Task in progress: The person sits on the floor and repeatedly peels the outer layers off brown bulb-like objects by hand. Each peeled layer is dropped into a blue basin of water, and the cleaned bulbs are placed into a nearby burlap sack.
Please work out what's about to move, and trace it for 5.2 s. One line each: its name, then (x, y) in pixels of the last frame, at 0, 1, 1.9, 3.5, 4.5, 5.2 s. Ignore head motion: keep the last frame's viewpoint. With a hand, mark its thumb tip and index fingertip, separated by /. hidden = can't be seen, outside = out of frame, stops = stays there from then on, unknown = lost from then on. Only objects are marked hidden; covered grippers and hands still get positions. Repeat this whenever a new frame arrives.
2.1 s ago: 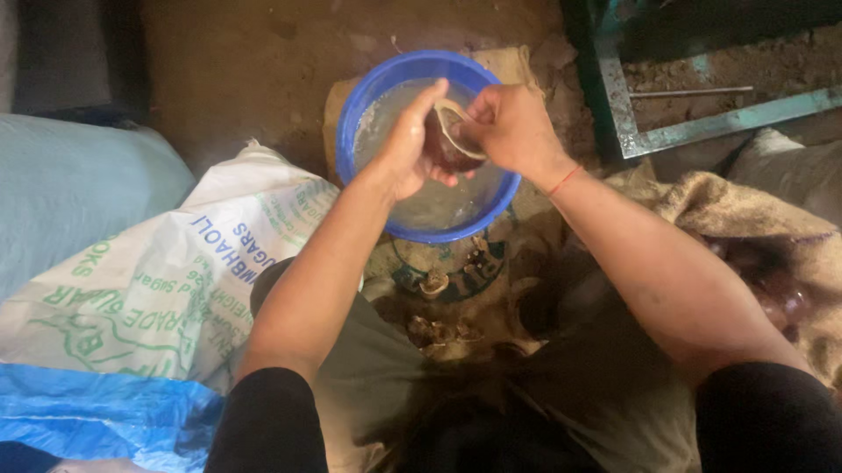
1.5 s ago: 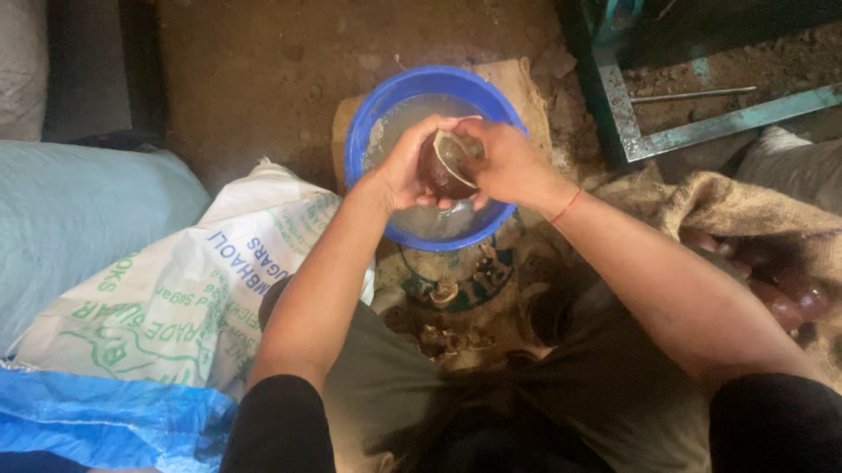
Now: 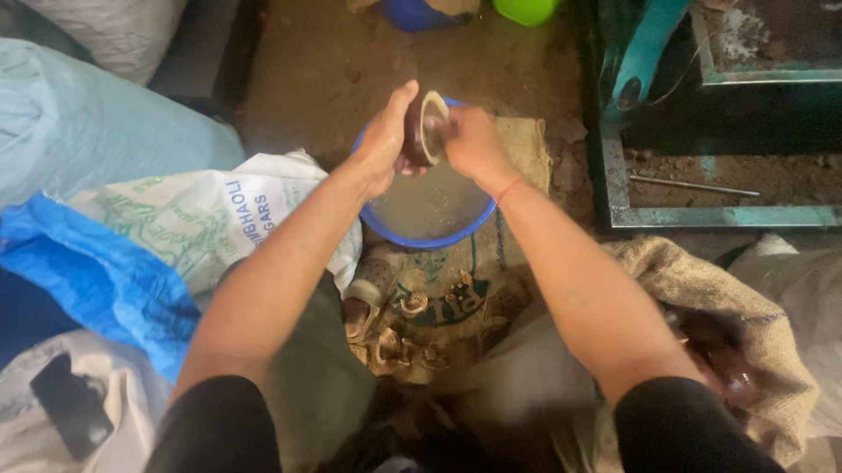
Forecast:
dark brown hollow shell: (426, 129) hidden (512, 153) hidden hidden hidden
small brown hollow shell: hidden hidden hidden hidden (468, 203) (399, 146)
left hand: (407, 86)/(433, 122) (444, 110)/(423, 143) (454, 146)/(449, 144) (433, 236)/(431, 212) (474, 216)/(474, 202) (395, 153)/(411, 121)
right hand: (437, 124)/(432, 124) (498, 202)/(501, 194) (497, 153)/(490, 149) unknown

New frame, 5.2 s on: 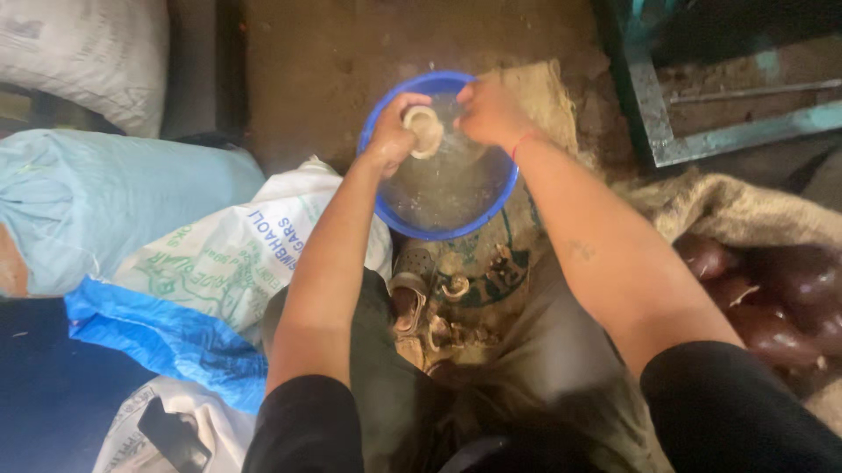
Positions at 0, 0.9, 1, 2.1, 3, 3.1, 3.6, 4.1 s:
small brown hollow shell: (421, 130) (433, 112) (443, 100) (813, 369) hidden hidden hidden hidden
round brown shell with pale rim: hidden hidden hidden (459, 183) (428, 27) (424, 31) (411, 42) (443, 51)
left hand: (419, 138)/(427, 100) (409, 100)/(436, 73) (424, 103)/(448, 87) (474, 181)/(475, 170) (417, 63)/(400, 10) (409, 51)/outside (406, 31)/(401, 35) (435, 40)/(430, 54)
right hand: (455, 121)/(458, 101) (434, 145)/(412, 83) (442, 140)/(430, 80) (779, 355)/(828, 337) (439, 60)/(450, 4) (438, 56)/(448, 4) (424, 49)/(427, 3) (456, 44)/(443, 30)

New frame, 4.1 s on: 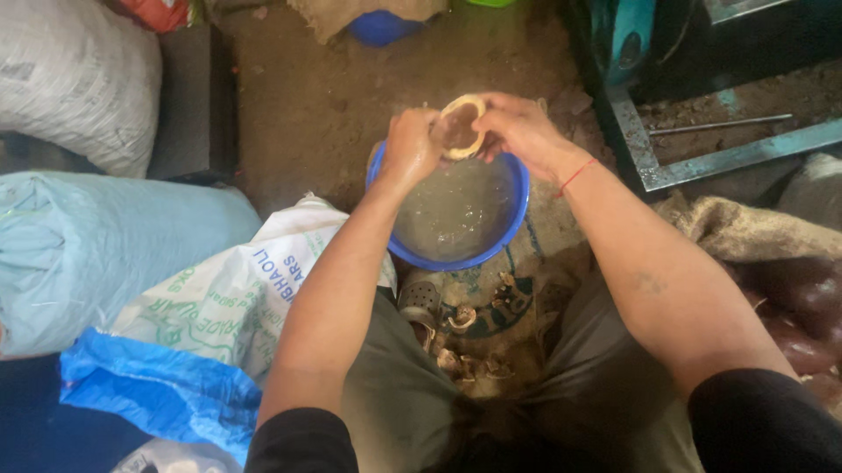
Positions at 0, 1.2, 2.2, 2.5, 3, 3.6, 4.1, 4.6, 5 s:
round brown shell with pale rim: (460, 127) hidden (490, 113) (596, 193) (807, 354) (778, 321) (754, 293) stops
pointed reddish-brown hollow shell: hidden hidden (455, 190) (447, 199) (438, 174) (423, 138) (433, 107) (409, 84) (424, 89)
left hand: (454, 118)/(448, 129) (445, 235)/(441, 234) (446, 174)/(450, 172) (462, 195)/(453, 185) (448, 211)/(439, 205) (397, 121)/(430, 131) (428, 90)/(431, 96) (386, 46)/(407, 74) (402, 50)/(421, 69)
right hand: (476, 123)/(459, 107) (496, 226)/(485, 198) (496, 83)/(466, 102) (648, 153)/(644, 147) (810, 359)/(832, 338) (657, 192)/(668, 173) (445, 122)/(437, 89) (420, 105)/(426, 113) (421, 99)/(418, 112)

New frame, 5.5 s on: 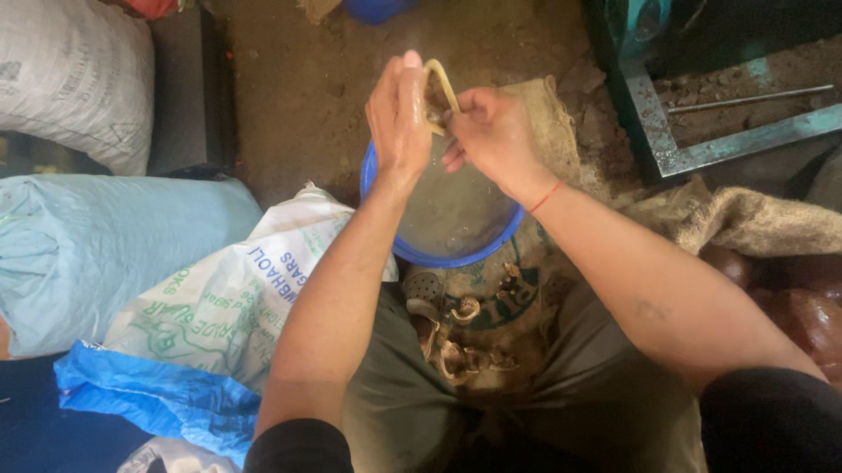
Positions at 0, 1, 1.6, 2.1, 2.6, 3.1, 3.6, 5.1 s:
pointed reddish-brown hollow shell: (438, 97) (446, 102) (445, 102) (450, 117) (443, 130) (437, 142) (427, 155) (459, 108)
left hand: (413, 58)/(418, 86) (420, 60)/(429, 81) (416, 59)/(431, 87) (419, 66)/(432, 95) (426, 77)/(431, 103) (428, 77)/(449, 119) (442, 85)/(456, 138) (442, 93)/(460, 74)
right hand: (444, 110)/(444, 121) (450, 109)/(444, 117) (454, 104)/(449, 124) (450, 94)/(456, 139) (457, 112)/(459, 132) (449, 131)/(443, 124) (441, 152)/(449, 149) (466, 109)/(453, 109)

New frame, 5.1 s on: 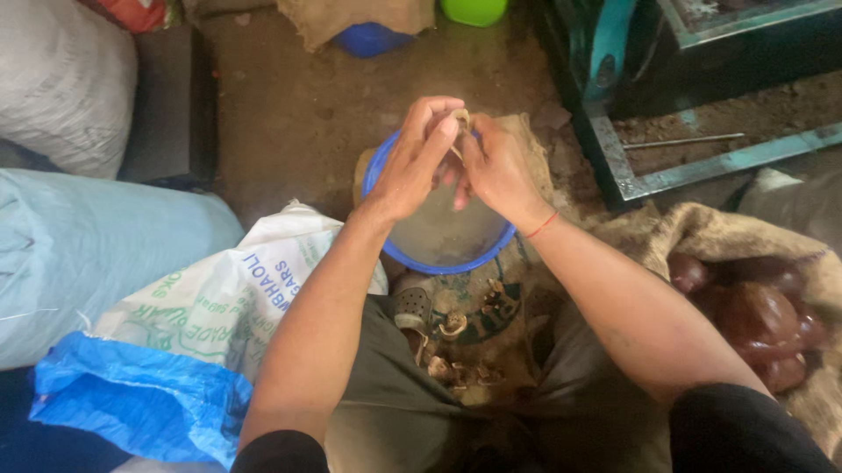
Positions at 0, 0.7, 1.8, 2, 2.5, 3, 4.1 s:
pointed reddish-brown hollow shell: (455, 135) (434, 145) (451, 145) (449, 147) (450, 144) (449, 154) (446, 160)
left hand: (444, 121)/(457, 106) (397, 111)/(434, 133) (422, 107)/(430, 131) (420, 105)/(435, 132) (422, 105)/(433, 132) (415, 112)/(443, 135) (414, 123)/(448, 125)
right hand: (462, 137)/(449, 136) (434, 142)/(436, 159) (457, 141)/(439, 140) (461, 142)/(443, 136) (461, 139)/(447, 139) (458, 143)/(453, 145) (447, 150)/(452, 144)

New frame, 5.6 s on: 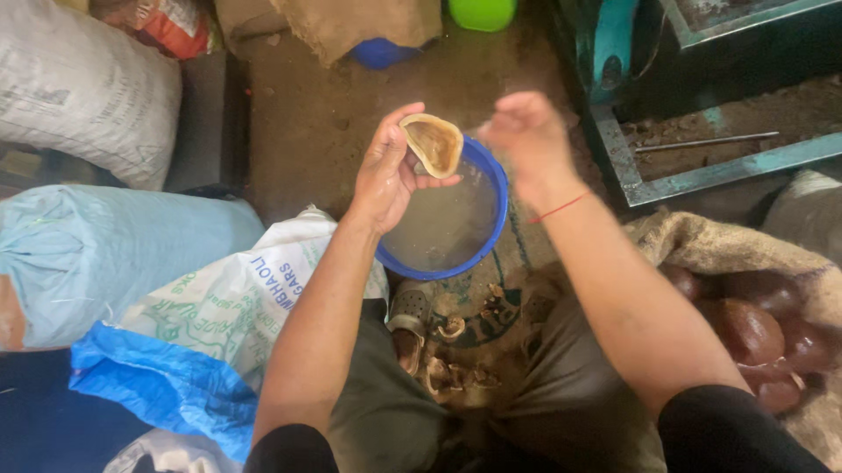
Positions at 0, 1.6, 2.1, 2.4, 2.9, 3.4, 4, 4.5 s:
pointed reddish-brown hollow shell: (432, 145) (428, 190) (615, 277) (826, 375) (803, 341) stops
oval brown hollow shell: hidden hidden hidden hidden hidden (394, 176) (399, 146) (435, 134)
small pale-rimmed shell piece: hidden hidden hidden hidden hidden hidden (384, 159) (370, 137)
left hand: (392, 126)/(419, 107) (427, 193)/(434, 187) (419, 241)/(413, 231) (426, 222)/(416, 211) (430, 215)/(430, 206) (384, 151)/(399, 151) (385, 150)/(377, 133) (372, 135)/(379, 115)
right hand: (485, 126)/(500, 107) (429, 211)/(414, 164) unknown

